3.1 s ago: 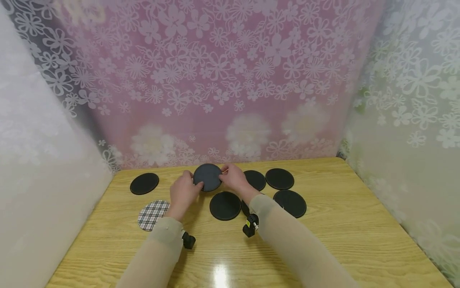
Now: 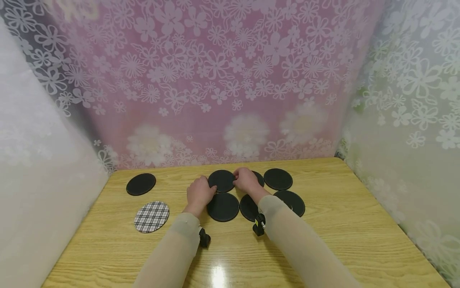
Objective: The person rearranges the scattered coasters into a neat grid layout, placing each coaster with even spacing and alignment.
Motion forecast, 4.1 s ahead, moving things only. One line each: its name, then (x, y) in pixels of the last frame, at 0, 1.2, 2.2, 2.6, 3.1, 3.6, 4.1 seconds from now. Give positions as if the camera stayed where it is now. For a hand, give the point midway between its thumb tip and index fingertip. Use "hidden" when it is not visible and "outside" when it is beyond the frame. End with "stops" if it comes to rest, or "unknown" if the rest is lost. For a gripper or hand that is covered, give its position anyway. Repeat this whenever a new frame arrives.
left hand: (216, 184) (216, 182) (196, 183) (179, 190) (162, 197) (150, 205) (146, 210)
right hand: (238, 178) (237, 178) (222, 178) (212, 181) (198, 188) (187, 196) (180, 202)

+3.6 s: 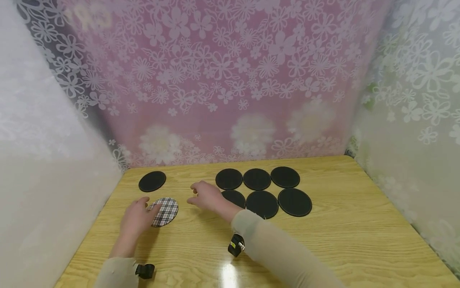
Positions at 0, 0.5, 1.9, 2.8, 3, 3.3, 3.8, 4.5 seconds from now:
plaid round coaster: (162, 212) (162, 212) (162, 212) (162, 211) (161, 211) (161, 210) (163, 208) (170, 203)
left hand: (160, 201) (156, 206) (158, 213) (158, 213) (158, 213) (157, 213) (158, 211) (165, 206)
right hand: (194, 194) (188, 199) (185, 206) (181, 212) (182, 210) (181, 209) (182, 203) (188, 195)

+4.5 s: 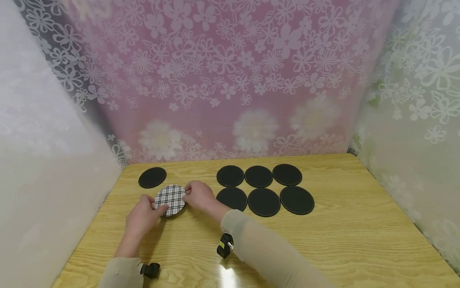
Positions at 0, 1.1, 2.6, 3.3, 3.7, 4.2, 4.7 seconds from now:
plaid round coaster: (170, 200) (193, 192) (199, 198) stops
left hand: (166, 203) (187, 194) (195, 201) stops
right hand: (189, 193) (211, 187) (218, 195) stops

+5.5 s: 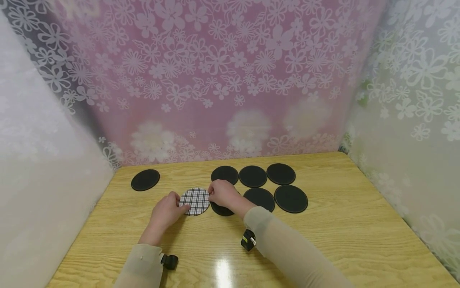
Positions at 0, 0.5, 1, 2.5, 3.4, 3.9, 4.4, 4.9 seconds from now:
black round coaster: (145, 180) (145, 180) (145, 180) (145, 180) (146, 180) (148, 183) (153, 180) (165, 172)
left hand: (189, 204) (185, 198) (171, 185) (145, 177) (145, 184) (148, 186) (145, 181) (155, 173)
right hand: (213, 195) (213, 197) (204, 184) (193, 177) (189, 178) (185, 182) (184, 182) (191, 173)

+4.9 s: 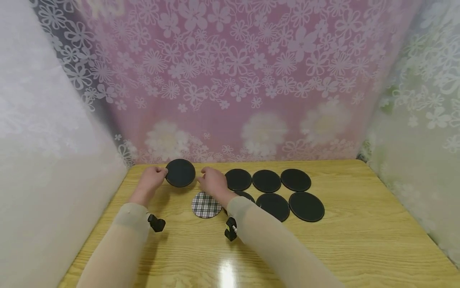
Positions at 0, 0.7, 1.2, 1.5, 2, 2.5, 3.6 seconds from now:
black round coaster: (180, 173) (197, 172) (206, 171) (207, 172) (209, 174) (209, 176) hidden
left hand: (169, 173) (187, 171) (197, 173) (200, 175) (202, 179) (203, 179) unknown
right hand: (205, 174) (215, 169) (222, 166) (224, 168) (225, 172) (226, 177) unknown

